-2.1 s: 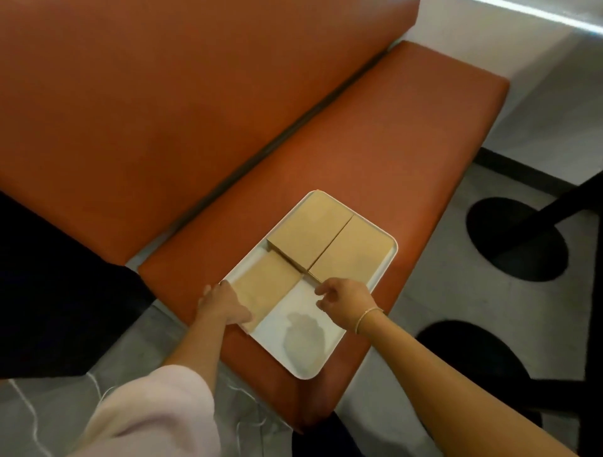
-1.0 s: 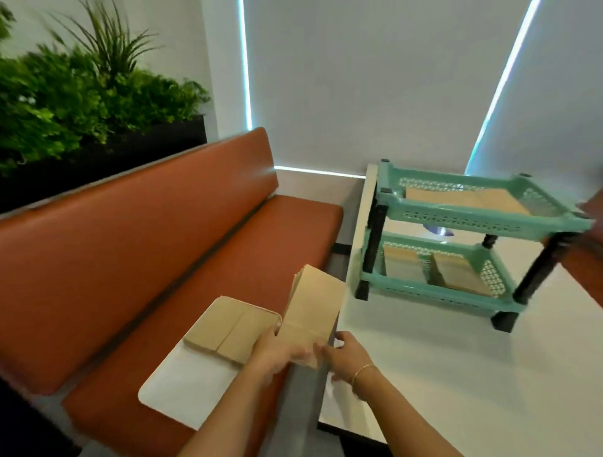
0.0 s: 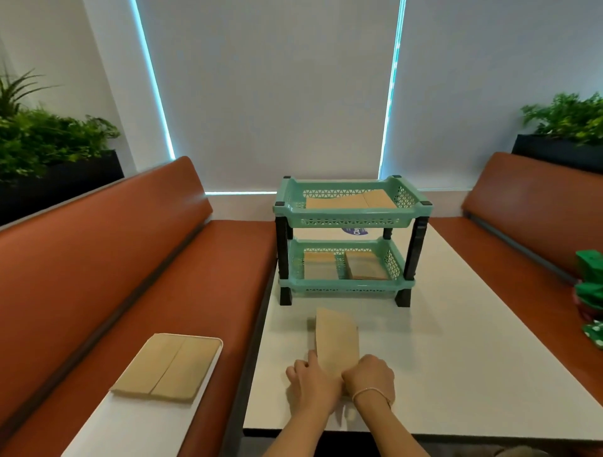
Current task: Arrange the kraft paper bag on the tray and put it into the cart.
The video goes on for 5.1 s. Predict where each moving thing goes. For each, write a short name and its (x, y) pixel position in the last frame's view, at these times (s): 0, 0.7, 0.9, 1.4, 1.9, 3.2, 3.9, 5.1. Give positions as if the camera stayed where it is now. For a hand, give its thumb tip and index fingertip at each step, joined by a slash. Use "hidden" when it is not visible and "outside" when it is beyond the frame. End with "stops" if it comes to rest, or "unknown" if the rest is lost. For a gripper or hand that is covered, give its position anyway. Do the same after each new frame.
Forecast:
stack of small kraft paper bags: (337, 347) (349, 340) (353, 337) (392, 359) (417, 372) (407, 350) (412, 348) (405, 330)
left hand: (337, 373)/(314, 348) (342, 371)/(327, 338) (338, 366)/(327, 338) (357, 373)/(375, 344) (383, 377)/(377, 347) (387, 373)/(384, 356) (404, 341)/(397, 325) (380, 329)/(362, 317)
right hand: (355, 376)/(354, 374) (351, 380)/(363, 360) (348, 371)/(372, 351) (402, 349)/(426, 312) (447, 379)/(444, 360) (417, 379)/(410, 364) (433, 374)/(425, 363) (452, 340)/(432, 330)

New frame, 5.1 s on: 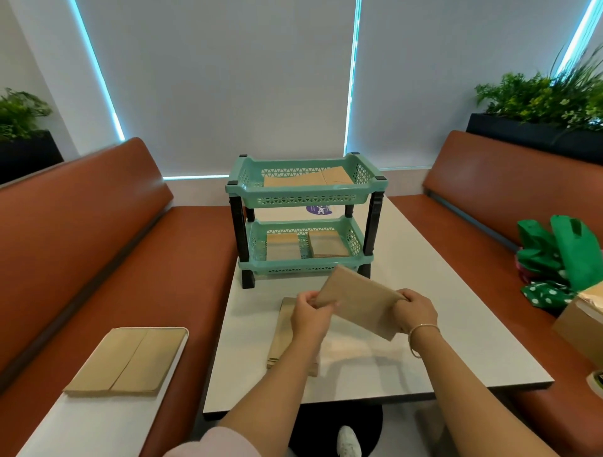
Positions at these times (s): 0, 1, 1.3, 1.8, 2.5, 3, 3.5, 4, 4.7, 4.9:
stack of small kraft paper bags: (361, 302) (284, 236) (282, 244) (283, 244) (285, 240) (282, 246) stops
stack of small kraft paper bags: (283, 333) (283, 333) (283, 333) (283, 333) (283, 333) (302, 336) (302, 348) (301, 359) (313, 334) (306, 341)
left hand: (337, 303)/(321, 292) (267, 235)/(264, 237) (268, 247)/(259, 243) (272, 252)/(267, 250) (280, 243)/(275, 230) (289, 318)/(273, 310) (297, 343)/(279, 339) (299, 355)/(275, 347) (283, 329)/(296, 321) (275, 340)/(269, 327)
right hand: (405, 308)/(386, 300) (291, 245)/(297, 244) (293, 244)/(296, 248) (296, 246)/(296, 249) (297, 239)/(303, 229) (322, 328)/(331, 314) (316, 360)/(321, 342) (315, 365)/(318, 358) (334, 342)/(325, 326) (333, 356)/(333, 339)

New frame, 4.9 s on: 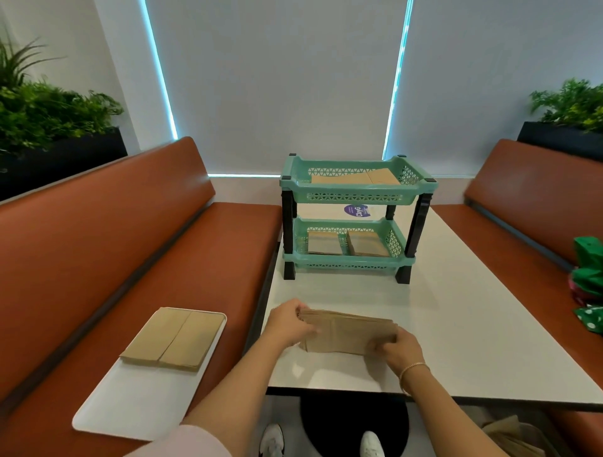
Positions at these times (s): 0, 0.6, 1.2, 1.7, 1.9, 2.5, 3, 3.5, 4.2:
stack of small kraft paper bags: (347, 333) (346, 332) (351, 337) (351, 304) (352, 304) (346, 308) (339, 258) (327, 232) (323, 239)
left hand: (318, 328)/(313, 314) (327, 326)/(317, 300) (312, 320)/(329, 308) (345, 320)/(340, 304) (343, 311)/(334, 293) (346, 329)/(339, 317) (333, 258)/(325, 260) (313, 230)/(305, 229) (315, 246)/(311, 242)
right hand: (374, 350)/(373, 333) (371, 345)/(370, 323) (381, 346)/(370, 332) (351, 327)/(366, 303) (363, 332)/(358, 307) (359, 346)/(356, 324) (358, 271)/(348, 264) (340, 236)/(336, 235) (336, 245)/(335, 246)

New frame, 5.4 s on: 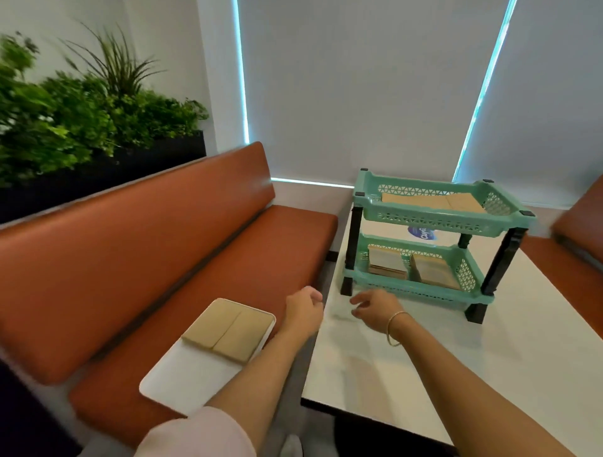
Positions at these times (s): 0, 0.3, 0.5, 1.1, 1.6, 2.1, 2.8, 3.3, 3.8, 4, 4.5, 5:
stack of large kraft paper bags: (244, 334) (244, 334) (244, 334) (240, 331) (241, 329) (244, 319) (367, 333) (394, 337) (400, 340) (405, 342) (407, 342) (409, 334)
left hand: (316, 300)/(320, 296) (235, 321)/(239, 316) (216, 343)/(217, 346) (237, 337)/(218, 362) (240, 338)/(234, 360) (244, 328)/(232, 330) (356, 343)/(348, 334) (383, 338)/(374, 332) (381, 329)/(355, 309) (381, 325)/(362, 302) (389, 368)/(374, 329) (379, 321)/(375, 306)
right hand: (351, 310)/(349, 301) (300, 325)/(297, 317) (271, 327)/(270, 321) (251, 328)/(248, 327) (253, 326)/(250, 326) (271, 301)/(266, 300) (416, 342)/(418, 343) (446, 350)/(445, 346) (441, 358)/(455, 350) (440, 360)/(452, 351) (439, 360)/(454, 349) (430, 358)/(470, 340)

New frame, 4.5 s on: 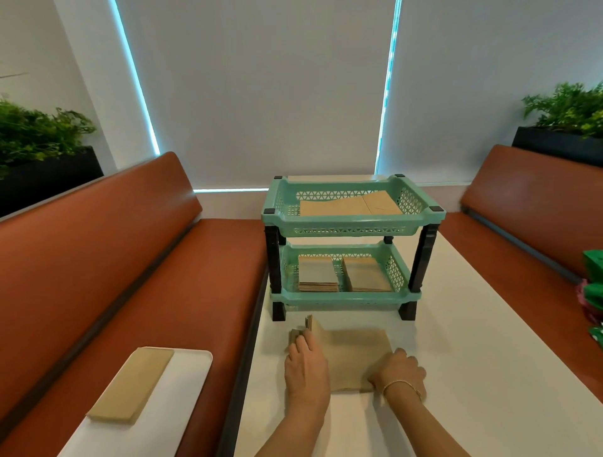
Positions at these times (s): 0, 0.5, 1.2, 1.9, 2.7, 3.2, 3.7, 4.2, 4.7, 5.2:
stack of large kraft paper bags: (350, 358) (350, 351) (356, 412) (351, 404) (355, 390) (352, 358) (357, 379) (359, 368) (350, 381) (341, 372)
left hand: (334, 396)/(313, 355) (314, 350)/(308, 333) (328, 426)/(310, 393) (326, 412)/(305, 380) (335, 414)/(330, 383) (344, 374)/(326, 345) (347, 409)/(332, 381) (304, 371)/(305, 353) (300, 388)/(303, 365) (296, 379)/(276, 359)
right hand: (381, 374)/(395, 356) (372, 375)/(408, 343) (398, 428)/(400, 410) (400, 419)/(397, 396) (369, 372)/(394, 330) (376, 416)/(367, 385) (375, 440)/(370, 416) (407, 368)/(414, 358) (410, 375)/(394, 351) (403, 385)/(388, 358)

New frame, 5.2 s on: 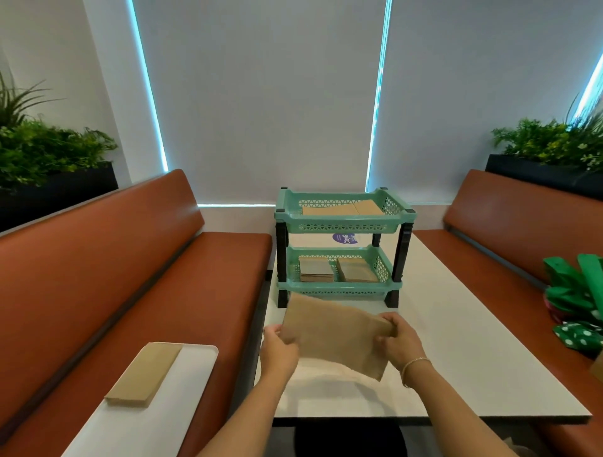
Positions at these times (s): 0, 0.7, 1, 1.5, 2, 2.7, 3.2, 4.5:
stack of large kraft paper bags: (336, 335) (332, 232) (341, 194) (342, 195) (341, 211) (340, 210) (342, 207) (344, 208)
left hand: (302, 338)/(285, 326) (326, 237)/(318, 227) (318, 189)/(311, 186) (312, 193)/(308, 202) (311, 211)/(306, 215) (312, 215)/(308, 216) (312, 200)/(299, 188) (310, 349)/(306, 339)
right hand: (385, 341)/(373, 321) (350, 265)/(355, 255) (368, 211)/(373, 201) (371, 186)/(374, 187) (374, 205)/(372, 211) (369, 209)/(370, 209) (374, 195)/(381, 181) (366, 358)/(381, 347)

